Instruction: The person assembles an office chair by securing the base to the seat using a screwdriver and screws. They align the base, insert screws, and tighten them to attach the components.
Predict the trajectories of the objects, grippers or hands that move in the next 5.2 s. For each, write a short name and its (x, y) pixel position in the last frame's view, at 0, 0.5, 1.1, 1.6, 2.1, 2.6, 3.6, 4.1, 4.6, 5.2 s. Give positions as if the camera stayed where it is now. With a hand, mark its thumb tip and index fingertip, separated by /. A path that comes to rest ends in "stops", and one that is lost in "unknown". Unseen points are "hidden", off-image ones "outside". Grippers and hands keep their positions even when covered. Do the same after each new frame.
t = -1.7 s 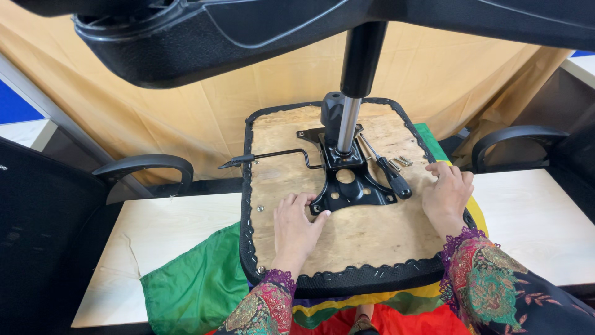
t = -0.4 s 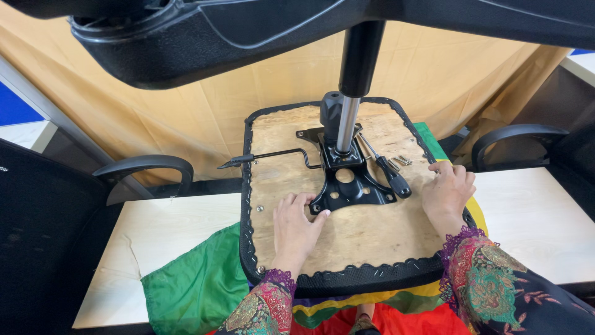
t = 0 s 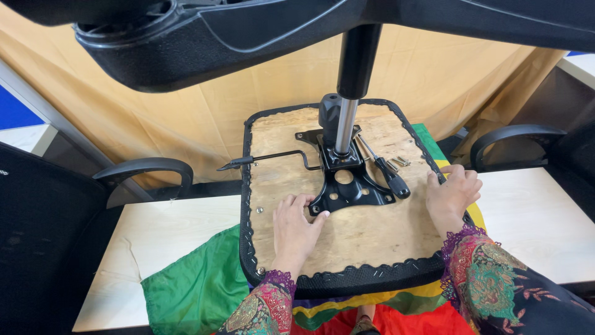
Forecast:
small metal screw: (440, 178) (436, 177) (435, 178) (438, 173) (438, 173) (438, 174) (439, 172) (438, 175) (440, 183) (421, 157)
right hand: (432, 176)/(440, 174) (428, 180)/(432, 171) (437, 179)/(432, 174) (438, 177)/(440, 172) (437, 174)/(441, 174) (435, 176)/(441, 173) (440, 176)/(440, 166) (441, 181)/(437, 170) (445, 187)/(443, 179) (428, 157)/(422, 154)

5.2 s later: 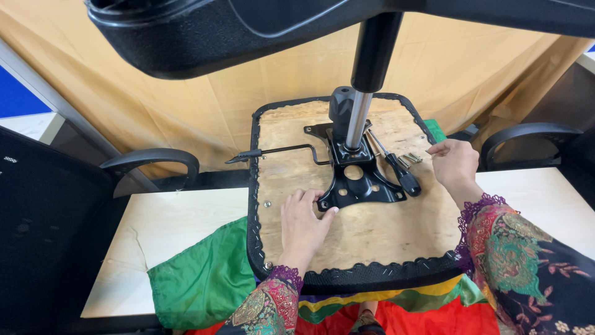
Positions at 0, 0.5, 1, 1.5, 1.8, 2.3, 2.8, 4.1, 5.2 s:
black-handled screwdriver: (394, 163) (394, 163) (394, 163) (394, 163) (394, 163) (394, 163) (394, 163) (417, 144) (291, 100)
small metal screw: (430, 154) (423, 159) (415, 168) hidden hidden hidden hidden (423, 174) hidden
left hand: (335, 211)/(322, 196) (335, 212)/(323, 197) (335, 210)/(323, 194) (335, 209)/(323, 193) (333, 210)/(322, 194) (334, 210)/(322, 194) (334, 209)/(324, 194) (326, 203)/(323, 196) (293, 178)/(269, 167)
right hand: (438, 153)/(432, 151) (432, 161)/(423, 153) (418, 169)/(421, 167) (382, 159)/(376, 149) (382, 165)/(377, 154) (424, 149)/(428, 149) (423, 174)/(427, 173) (425, 144)/(439, 145) (290, 86)/(301, 76)

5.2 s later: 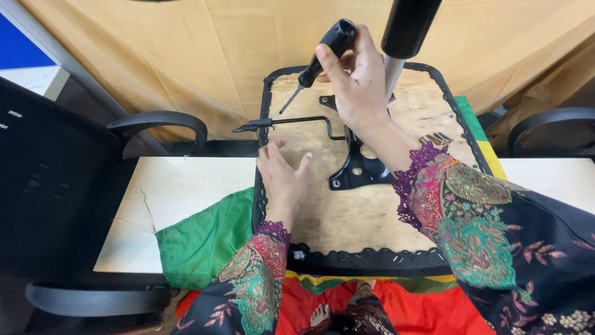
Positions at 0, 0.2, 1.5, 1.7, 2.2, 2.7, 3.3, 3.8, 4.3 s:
black-handled screwdriver: (314, 68) (289, 70) (278, 75) (277, 74) (279, 77) (277, 78) (271, 83) (270, 83) (272, 76)
left hand: (309, 157)/(283, 142) (299, 153)/(272, 135) (299, 144)/(263, 123) stops
right hand: (316, 50)/(329, 39) (284, 54)/(298, 42) (282, 70)/(271, 37) (276, 66)/(267, 33) (277, 59)/(270, 37) (278, 61)/(267, 43) (270, 42)/(268, 55) (261, 26)/(272, 60) (258, 42)/(272, 45)

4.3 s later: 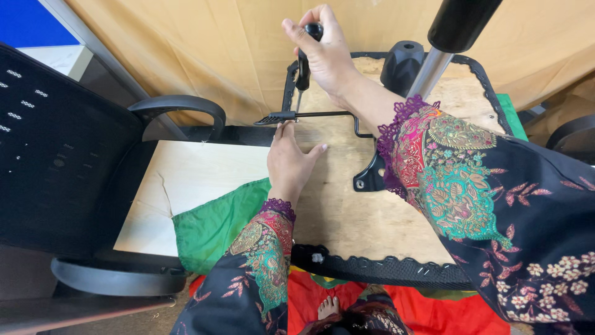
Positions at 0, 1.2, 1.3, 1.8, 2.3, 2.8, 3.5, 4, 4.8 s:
black-handled screwdriver: (304, 73) (291, 69) (291, 69) (304, 73) (303, 76) (300, 81) (298, 89) stops
left hand: (324, 147)/(290, 119) (323, 146)/(289, 119) (323, 146)/(289, 119) (322, 149)/(291, 122) (320, 153)/(291, 131) stops
right hand: (288, 30)/(302, 34) (287, 52)/(279, 24) (292, 50)/(279, 26) (301, 43)/(294, 26) (301, 45)/(298, 25) (302, 56)/(296, 33) (299, 63)/(293, 43) (301, 68)/(291, 48) (303, 69)/(290, 46)

